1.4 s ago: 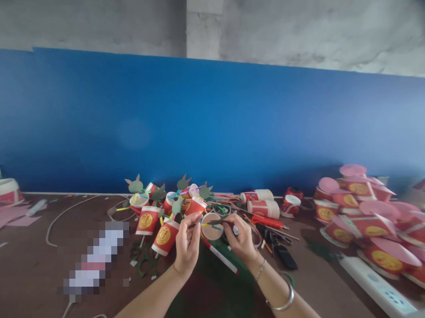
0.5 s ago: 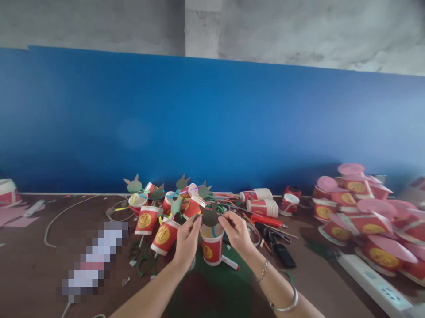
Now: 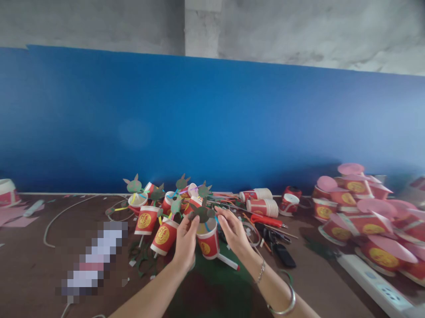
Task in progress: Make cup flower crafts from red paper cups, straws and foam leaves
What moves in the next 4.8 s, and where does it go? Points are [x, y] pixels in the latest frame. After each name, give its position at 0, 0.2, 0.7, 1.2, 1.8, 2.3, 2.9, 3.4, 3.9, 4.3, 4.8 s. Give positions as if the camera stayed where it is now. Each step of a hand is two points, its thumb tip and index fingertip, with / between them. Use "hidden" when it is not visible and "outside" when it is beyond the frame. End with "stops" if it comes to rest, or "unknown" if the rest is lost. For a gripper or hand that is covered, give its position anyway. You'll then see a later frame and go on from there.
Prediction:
right hand: [221, 217]/[215, 212] [219, 225]/[217, 221] [216, 228]/[213, 229] [217, 228]/[215, 232] [216, 230]/[217, 237] [217, 229]/[213, 227] [218, 228]/[216, 230] [215, 230]/[215, 235] [217, 233]/[218, 241] [218, 233]/[218, 242] [205, 242]/[210, 221]

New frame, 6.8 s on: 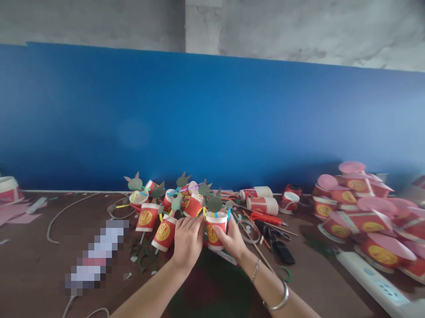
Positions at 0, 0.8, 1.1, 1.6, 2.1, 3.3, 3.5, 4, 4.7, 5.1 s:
left hand: [202, 224]/[205, 218] [200, 223]/[205, 222] [200, 226]/[204, 225] [200, 226]/[205, 220] [201, 228]/[205, 229] [203, 225]/[203, 229] [203, 224]/[202, 226] [202, 226]/[205, 221] [208, 232]/[204, 213] [216, 239]/[204, 209]

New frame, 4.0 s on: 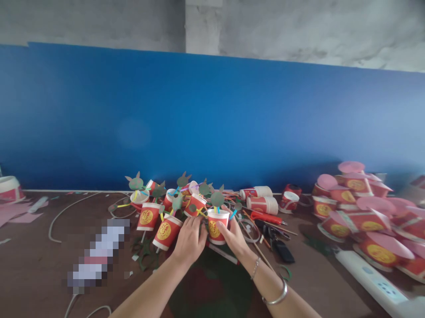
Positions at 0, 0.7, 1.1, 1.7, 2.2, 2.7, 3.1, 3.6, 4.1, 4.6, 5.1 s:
red cup craft with green foam head and yellow and blue straws: [217, 227] [215, 230] [214, 226] [168, 190] [145, 193] [162, 188] [162, 187] [161, 189] [159, 192] [157, 194] [156, 196]
left hand: [203, 225]/[206, 220] [208, 231]/[204, 212] [217, 238]/[204, 209] [171, 193]/[155, 177] [149, 195]/[137, 183] [162, 190]/[153, 179] [163, 190]/[154, 181] [164, 194]/[154, 187] [163, 197]/[155, 189] [168, 191]/[168, 181] [184, 176]/[183, 175]
right hand: [218, 221]/[221, 206] [213, 226]/[215, 210] [217, 223]/[213, 210] [188, 225]/[184, 220] [174, 221]/[181, 228] [177, 202]/[181, 210] [177, 177]/[176, 172] [177, 176]/[176, 175] [177, 184]/[176, 175] [198, 181]/[195, 178] [190, 177]/[188, 176]

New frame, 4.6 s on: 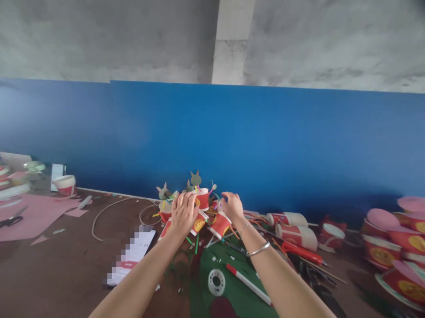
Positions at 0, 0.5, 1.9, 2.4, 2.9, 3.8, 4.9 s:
stack of red paper cups: [297, 236] [297, 236] [297, 236] [297, 236] [297, 236] [294, 235] [254, 252]
left hand: [196, 205]/[196, 195] [210, 192]/[209, 190] [251, 286]/[261, 285] [241, 288]/[254, 289] [239, 284]/[250, 286] [238, 280]/[232, 297] [239, 275]/[234, 250]
right hand: [224, 199]/[220, 195] [215, 193]/[212, 192] unknown

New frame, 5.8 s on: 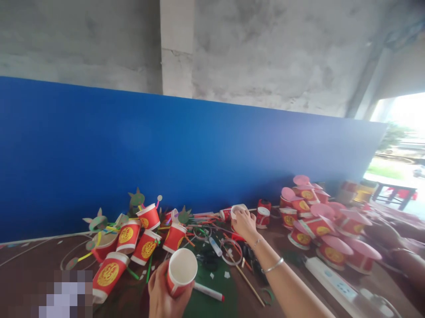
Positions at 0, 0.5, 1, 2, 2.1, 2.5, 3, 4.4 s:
plain red paper cup: [181, 272] hidden hidden [180, 266] [180, 267] [181, 268] [183, 272] [192, 268]
right hand: [235, 219]/[233, 213] [234, 216]/[234, 208] [204, 258]/[199, 262] [205, 278]/[196, 276] [205, 278]/[196, 277] [204, 269]/[194, 264] [202, 269]/[199, 272] [218, 249]/[214, 249]

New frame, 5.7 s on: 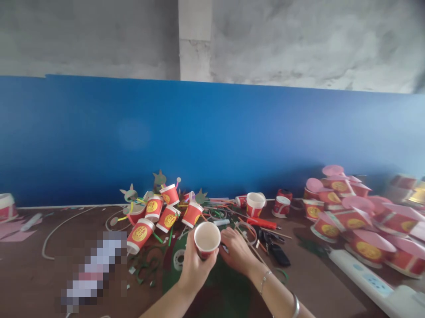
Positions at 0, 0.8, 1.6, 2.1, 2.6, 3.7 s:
plain red paper cup: [207, 241] [202, 236] [200, 234] [192, 229] stops
black-handled scissors: hidden [226, 227] [224, 231] [221, 246] [220, 247] [223, 251]
left hand: [212, 249]/[203, 230] [207, 242]/[193, 223] [204, 238]/[192, 225] [194, 234]/[193, 225] [194, 235]/[196, 232] [195, 235]/[199, 233]
right hand: [220, 242]/[218, 244] [223, 232]/[220, 221] [215, 233]/[218, 228] [228, 245]/[215, 255] [225, 244]/[213, 259] [214, 259]/[223, 265]

